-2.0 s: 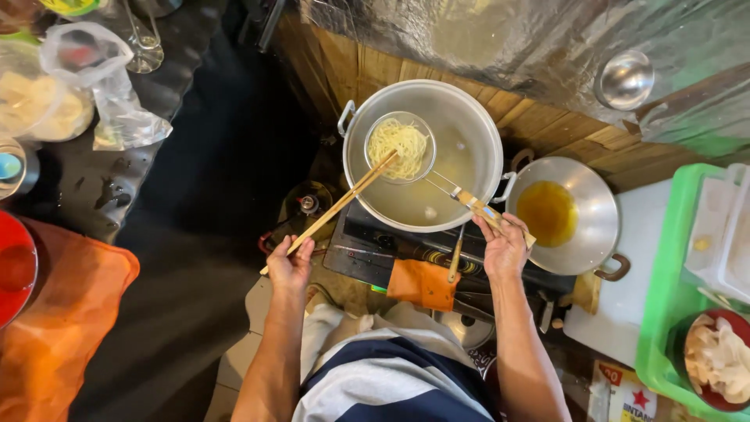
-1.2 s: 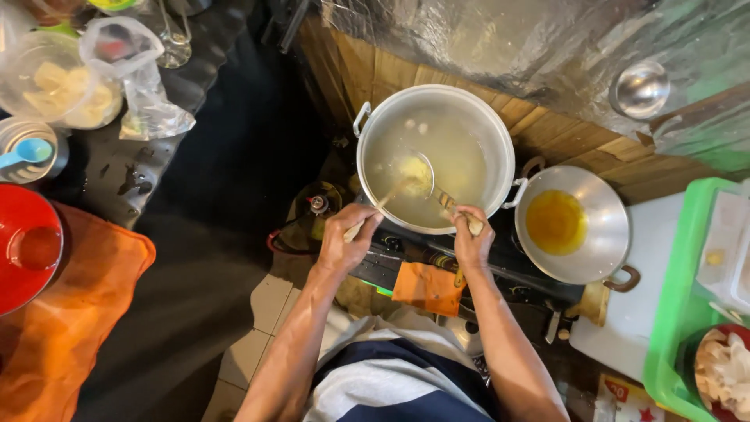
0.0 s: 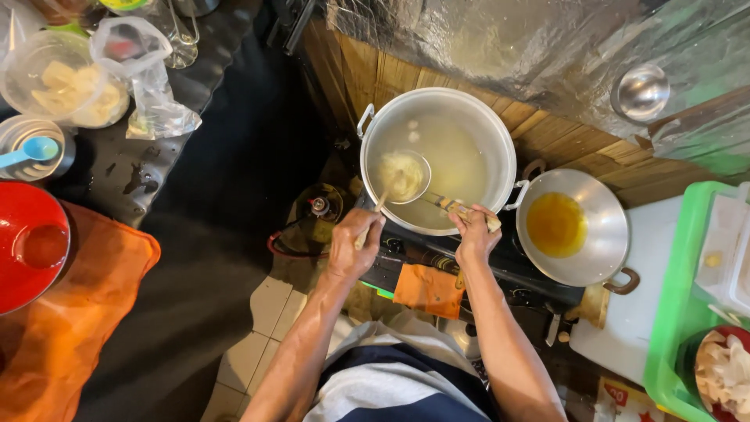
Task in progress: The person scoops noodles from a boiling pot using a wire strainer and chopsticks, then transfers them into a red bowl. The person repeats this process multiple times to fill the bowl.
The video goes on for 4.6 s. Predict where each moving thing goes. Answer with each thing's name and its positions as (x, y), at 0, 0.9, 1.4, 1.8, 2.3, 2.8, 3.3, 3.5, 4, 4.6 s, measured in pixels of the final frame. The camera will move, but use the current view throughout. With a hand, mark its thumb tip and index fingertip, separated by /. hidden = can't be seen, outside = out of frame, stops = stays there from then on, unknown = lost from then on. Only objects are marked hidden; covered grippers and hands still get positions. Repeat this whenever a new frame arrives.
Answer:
long wooden chopsticks: (379, 207) (382, 210) (382, 210) (377, 203) (356, 196) (376, 203) (379, 216) (374, 211) (341, 217) (342, 220)
wire strainer with wooden handle: (425, 189) (428, 196) (429, 183) (427, 190) (438, 184) (426, 188) (429, 195) (424, 194) (444, 186) (445, 178)
portion of yellow noodles: (401, 176) (407, 178) (406, 174) (406, 181) (412, 172) (407, 176) (410, 185) (405, 180) (418, 168) (419, 154)
left hand: (380, 222)/(381, 217) (382, 227)/(384, 222) (382, 223)/(384, 218) (373, 218)/(374, 213) (349, 211)/(352, 207) (373, 217)/(374, 212) (378, 223)/(378, 219) (369, 222)/(370, 218) (322, 228)/(325, 226) (294, 244)/(300, 245)
right hand: (474, 211)/(475, 207) (475, 206)/(476, 205) (466, 205)/(464, 200) (469, 210)/(468, 204) (495, 217)/(495, 211) (465, 214)/(463, 208) (469, 217)/(469, 212) (478, 216)/(478, 211) (519, 230)/(519, 224) (526, 241)/(526, 234)

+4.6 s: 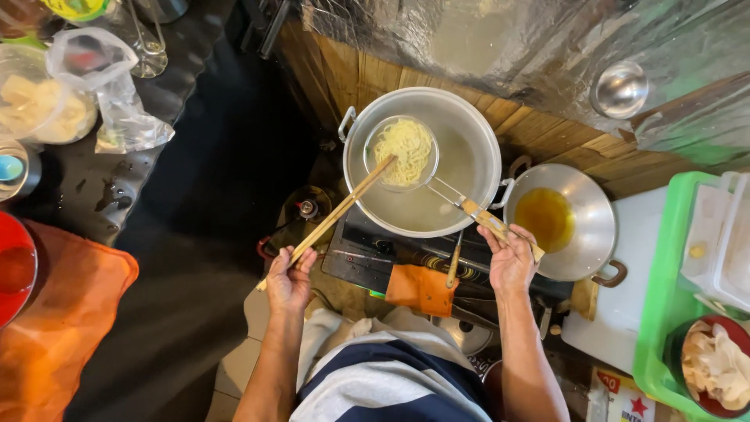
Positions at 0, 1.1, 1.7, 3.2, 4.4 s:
long wooden chopsticks: (328, 222) (282, 243) (320, 222) (335, 215) outside
wire strainer with wooden handle: (429, 175) (460, 156) (451, 181) (479, 166) (100, 214)
portion of yellow noodles: (402, 151) (428, 137) (419, 168) (449, 150) outside
left hand: (280, 249)/(287, 249) (249, 280)/(250, 275) (285, 255)/(292, 255) (282, 252)/(293, 252) outside
right hand: (512, 235)/(513, 227) (538, 219)/(542, 211) (521, 233)/(523, 227) (571, 230)/(572, 222) (273, 137)/(254, 137)

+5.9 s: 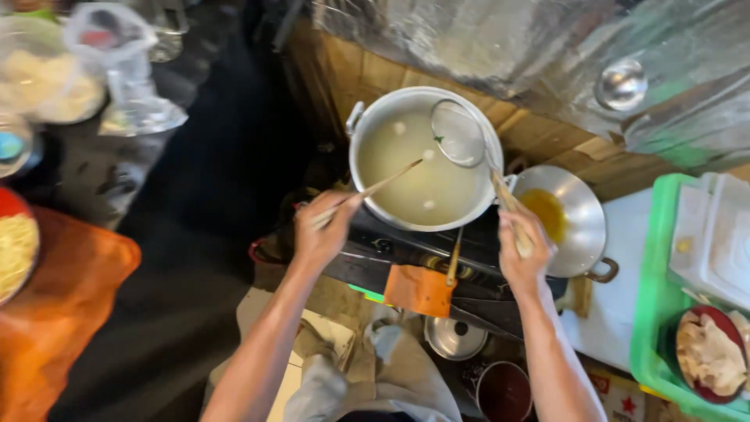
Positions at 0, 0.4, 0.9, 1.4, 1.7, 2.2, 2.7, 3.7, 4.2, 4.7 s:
long wooden chopsticks: (367, 192) (388, 169) (295, 159) (345, 211) (356, 194) (348, 205) (353, 190) (355, 208) (364, 196) (357, 198)
wire strainer with wooden handle: (478, 155) (446, 158) (414, 183) (426, 191) (416, 181) (420, 174) (413, 183) (418, 185) (429, 186) (423, 187)
portion of yellow noodles: hidden hidden (389, 194) (389, 196) (389, 185) (390, 182) (383, 177) (386, 173) (396, 174) (396, 173)
left hand: (354, 200)/(354, 198) (399, 168)/(398, 167) (273, 158)/(279, 159) (354, 203)/(353, 202) (353, 204)/(354, 199) (356, 205)/(355, 203) (350, 197)/(352, 194) (357, 209)/(358, 205) (366, 210)/(370, 207) (350, 200)/(355, 198)
right hand: (503, 221)/(505, 213) (455, 210)/(454, 199) (446, 198)/(442, 192) (470, 196)/(466, 192) (455, 208)/(453, 205) (462, 189)/(461, 185) (469, 189)/(469, 184) (476, 206)/(477, 203) (471, 203)/(471, 198) (477, 211)/(479, 207)

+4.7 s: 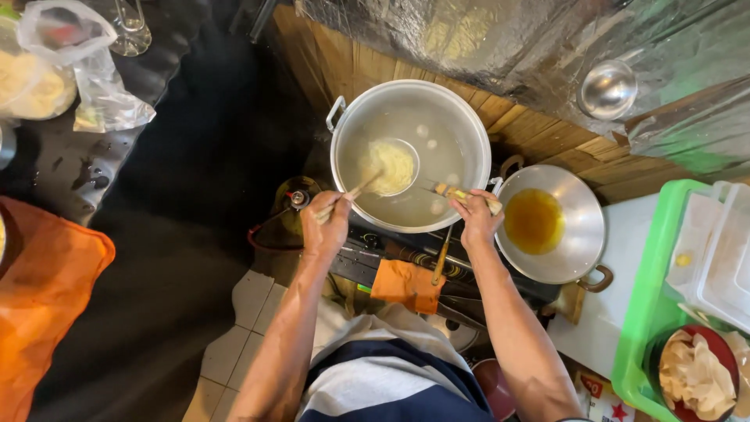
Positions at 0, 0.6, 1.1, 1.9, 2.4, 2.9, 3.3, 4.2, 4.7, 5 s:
long wooden chopsticks: (350, 196) (290, 241) (316, 218) (272, 194) (319, 207) (354, 207) (321, 210) (303, 205) (347, 210) (289, 223)
wire strainer with wooden handle: (416, 178) (447, 171) (443, 176) (440, 165) (433, 148) (420, 189) (428, 181) (429, 186) (419, 193) (447, 191)
portion of yellow noodles: (389, 166) (414, 155) (409, 160) (402, 151) (394, 140) (401, 178) (398, 165) (395, 175) (392, 182) (411, 175)
left hand: (344, 198)/(348, 196) (260, 262)/(268, 257) (279, 240)/(289, 238) (236, 205)/(245, 205) (259, 211)/(269, 215) (348, 212)/(349, 210) (282, 218)/(288, 219) (288, 212)/(292, 214) (337, 209)/(342, 208) (254, 234)/(265, 228)
right hand: (472, 197)/(474, 193) (517, 217)/(520, 212) (513, 217)/(516, 211) (530, 211)/(533, 204) (521, 196)/(525, 189) (459, 198)/(458, 195) (503, 226)/(505, 220) (484, 215)/(485, 210) (474, 210)/(476, 208) (523, 229)/(527, 226)

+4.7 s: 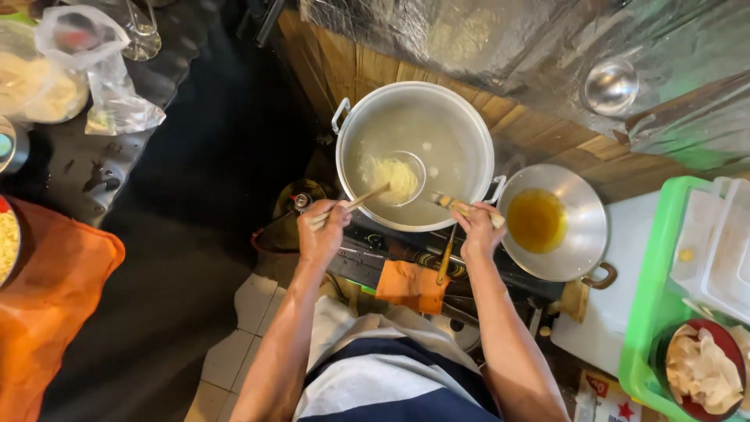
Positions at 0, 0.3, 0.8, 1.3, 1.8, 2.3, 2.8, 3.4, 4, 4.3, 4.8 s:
long wooden chopsticks: (350, 206) (294, 218) (319, 219) (335, 213) (324, 207) (319, 198) (329, 191) (317, 153) (321, 228) (332, 211) (370, 185)
wire strainer with wooden handle: (421, 190) (449, 188) (462, 167) (447, 174) (438, 173) (441, 179) (441, 187) (448, 191) (476, 168) (469, 171) (422, 164)
portion of yellow noodles: (394, 179) (413, 171) (419, 148) (414, 157) (405, 153) (408, 159) (410, 169) (419, 173) (440, 143) (433, 151) (398, 152)
left hand: (340, 205)/(346, 204) (259, 228)/(269, 223) (287, 238)/(295, 236) (293, 242)/(302, 241) (288, 224)/(293, 224) (280, 214)/(283, 212) (277, 226)/(279, 226) (238, 206)/(248, 208) (308, 241)/(308, 235) (293, 234)/(298, 233) (366, 193)/(367, 186)
right hand: (476, 207)/(478, 204) (525, 225)/(529, 221) (549, 221)/(553, 216) (525, 225)/(527, 221) (518, 229)/(520, 224) (522, 237)/(524, 231) (511, 236)/(512, 232) (507, 230)/(509, 227) (553, 227)/(555, 221) (553, 230)/(554, 223) (466, 188)/(468, 184)

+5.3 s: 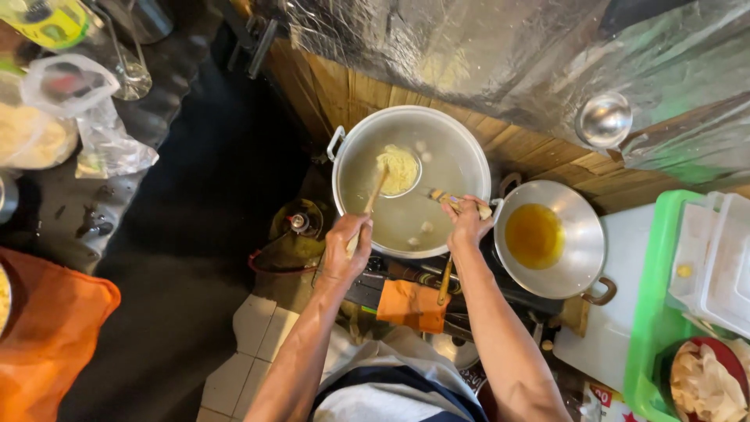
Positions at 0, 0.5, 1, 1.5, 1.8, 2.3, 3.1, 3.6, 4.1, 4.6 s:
long wooden chopsticks: (369, 209) (363, 206) (360, 202) (365, 211) (369, 217) (370, 219) (322, 230) (354, 211) (316, 222) (312, 212)
left hand: (367, 221)/(368, 214) (362, 216)/(364, 209) (360, 214)/(362, 208) (365, 221)/(366, 213) (370, 225)/(371, 218) (369, 229)/(370, 224) (281, 253)/(290, 251) (353, 226)/(354, 219) (282, 234)/(290, 233) (263, 238)/(271, 239)
right hand: (465, 200)/(469, 198) (462, 195)/(464, 193) (464, 203)/(467, 200) (463, 197)/(465, 196) (456, 193)/(458, 190) (457, 197)/(457, 192) (498, 238)/(500, 231) (455, 205)/(455, 200) (482, 223)/(483, 218) (488, 224)/(490, 218)

